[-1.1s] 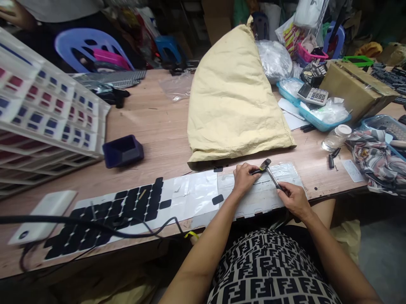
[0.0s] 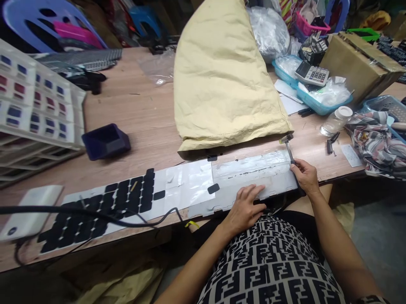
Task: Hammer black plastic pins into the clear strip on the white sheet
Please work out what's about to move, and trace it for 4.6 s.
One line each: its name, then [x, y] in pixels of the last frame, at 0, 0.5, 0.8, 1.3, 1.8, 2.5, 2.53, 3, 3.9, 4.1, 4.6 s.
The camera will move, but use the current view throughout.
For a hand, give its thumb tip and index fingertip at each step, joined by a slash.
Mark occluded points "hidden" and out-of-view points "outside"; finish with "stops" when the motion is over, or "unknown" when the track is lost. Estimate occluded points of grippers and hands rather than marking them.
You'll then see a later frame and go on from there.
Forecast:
small hammer with yellow tip: [291, 155] [291, 155] [291, 156] [289, 155] [290, 156] [275, 163] [275, 163] [266, 166] [287, 156] stops
black plastic pin: hidden hidden hidden hidden [247, 146] [247, 146] [247, 146] [247, 146] [247, 146] [247, 146] [242, 153]
left hand: [261, 209]/[265, 207] [256, 183]/[258, 181] [249, 142]/[251, 134] [264, 135]/[259, 137] [253, 162]/[251, 160] [256, 160]/[255, 156] [256, 160]/[255, 156] [256, 160]/[255, 156] [259, 210]/[262, 209] [259, 206]/[262, 206] [247, 154]/[245, 149]
right hand: [291, 166]/[291, 161] [291, 166]/[291, 161] [291, 166]/[290, 161] [291, 166]/[290, 162] [291, 166]/[290, 162] [280, 174]/[277, 169] [279, 175]/[277, 169] [274, 177]/[271, 172] [289, 167]/[289, 162] stops

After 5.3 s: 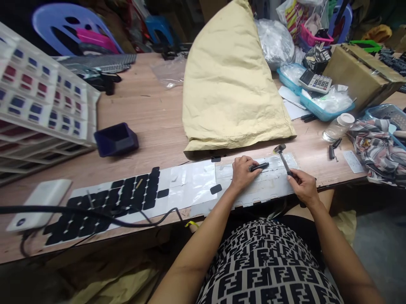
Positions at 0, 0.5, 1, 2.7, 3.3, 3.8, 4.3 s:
small hammer with yellow tip: [285, 165] [277, 172] [282, 166] [289, 163] [288, 163] [289, 162] [276, 171]
left hand: [260, 169]/[258, 166] [260, 169]/[259, 165] [260, 169]/[259, 165] [236, 137]/[234, 135] [235, 142]/[232, 141] [259, 168]/[259, 164] [259, 167]/[260, 164]
right hand: [289, 176]/[287, 170] [283, 185]/[280, 179] [286, 179]/[285, 173] [290, 174]/[290, 169] [291, 175]/[290, 169] [291, 175]/[290, 170] [283, 183]/[280, 177]

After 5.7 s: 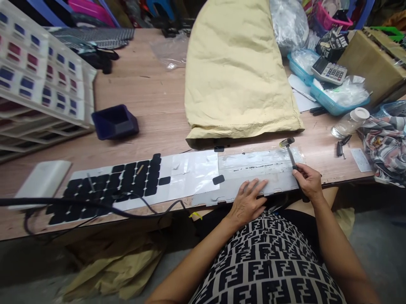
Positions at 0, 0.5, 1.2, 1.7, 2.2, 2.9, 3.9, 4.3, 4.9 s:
small hammer with yellow tip: [292, 158] [292, 158] [292, 159] [288, 163] [281, 166] [288, 162] [288, 162] [287, 162] [285, 165]
black plastic pin: hidden hidden [253, 160] [267, 160] [264, 160] [270, 191] hidden hidden hidden
black plastic pin: hidden hidden hidden hidden hidden hidden hidden [250, 161] [266, 160]
left hand: [266, 205]/[265, 202] [224, 137]/[223, 138] [250, 164]/[249, 162] [265, 163]/[264, 160] [265, 163]/[264, 160] [267, 192]/[268, 188] [218, 136]/[215, 137] [247, 163]/[245, 161] [265, 163]/[264, 160]
right hand: [294, 171]/[293, 165] [294, 171]/[293, 165] [294, 171]/[293, 166] [293, 176]/[291, 170] [286, 180]/[284, 174] [291, 173]/[290, 168] [291, 174]/[290, 168] [291, 174]/[289, 168] [291, 178]/[289, 172]

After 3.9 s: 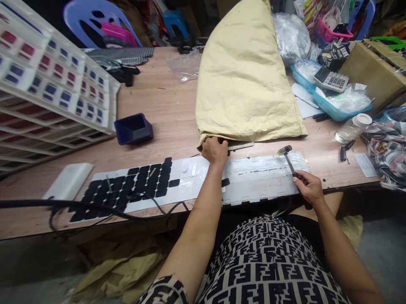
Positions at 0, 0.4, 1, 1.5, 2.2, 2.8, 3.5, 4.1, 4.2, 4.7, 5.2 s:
small hammer with yellow tip: [291, 166] [290, 167] [289, 169] [283, 172] [289, 167] [289, 168] [289, 169] [289, 169] [289, 169] [287, 170] [281, 172]
black plastic pin: hidden [254, 165] [269, 164] [267, 164] [272, 213] hidden hidden hidden hidden hidden hidden
left hand: [224, 142]/[221, 142] [251, 167]/[250, 165] [269, 168]/[268, 165] [269, 168]/[269, 164] [267, 209]/[270, 205] [255, 169]/[255, 168] unknown
right hand: [294, 178]/[293, 173] [294, 179]/[292, 173] [294, 182]/[292, 176] [290, 186]/[287, 180] [294, 181]/[292, 175] [293, 181]/[292, 175] [293, 182]/[292, 176] [293, 182]/[292, 176] [293, 183]/[291, 177] [293, 184]/[290, 178] [288, 185]/[285, 179]

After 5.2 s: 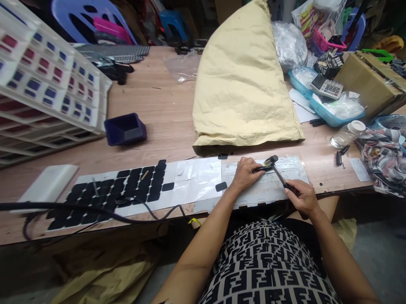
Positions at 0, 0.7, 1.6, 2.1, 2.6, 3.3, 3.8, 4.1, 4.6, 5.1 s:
small hammer with yellow tip: [279, 176] [291, 168] [290, 169] [291, 169] [292, 169] [290, 170] [284, 173] [277, 174] [294, 168] [289, 168]
black plastic pin: [262, 168] [272, 198] hidden hidden hidden hidden hidden hidden hidden hidden
black plastic pin: hidden hidden hidden hidden hidden [265, 166] [265, 165] [261, 164] [270, 177] [269, 212]
left hand: [263, 171]/[264, 167] [267, 199]/[269, 194] [252, 149]/[252, 149] unknown
right hand: [286, 189]/[283, 183] [294, 181]/[293, 175] [294, 181]/[292, 176] [295, 182]/[293, 176] [295, 182]/[294, 176] [293, 183]/[292, 177] [289, 185]/[288, 180] [286, 186]/[283, 181] [295, 178]/[295, 173] [293, 180]/[292, 174]

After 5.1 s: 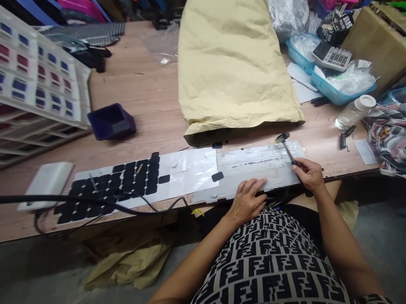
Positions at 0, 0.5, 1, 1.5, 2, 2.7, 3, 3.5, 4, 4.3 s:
small hammer with yellow tip: [289, 154] [290, 153] [288, 154] [290, 154] [288, 156] [281, 159] [282, 159] [289, 155] stops
black plastic pin: hidden hidden hidden hidden [264, 154] [263, 154] [264, 154] [269, 203] hidden hidden
left hand: [264, 201]/[266, 198] [246, 155]/[246, 157] [230, 118]/[223, 119] [227, 139]/[223, 140] [264, 158]/[263, 154] [263, 157]/[263, 154] [263, 157]/[263, 154] [266, 202]/[269, 198] [269, 201]/[268, 198] [235, 150]/[234, 148]
right hand: [293, 166]/[292, 160] [293, 166]/[292, 160] [293, 167]/[291, 161] [293, 167]/[292, 161] [293, 169]/[291, 162] [287, 173]/[285, 167] [288, 172]/[286, 165] [293, 168]/[292, 162] stops

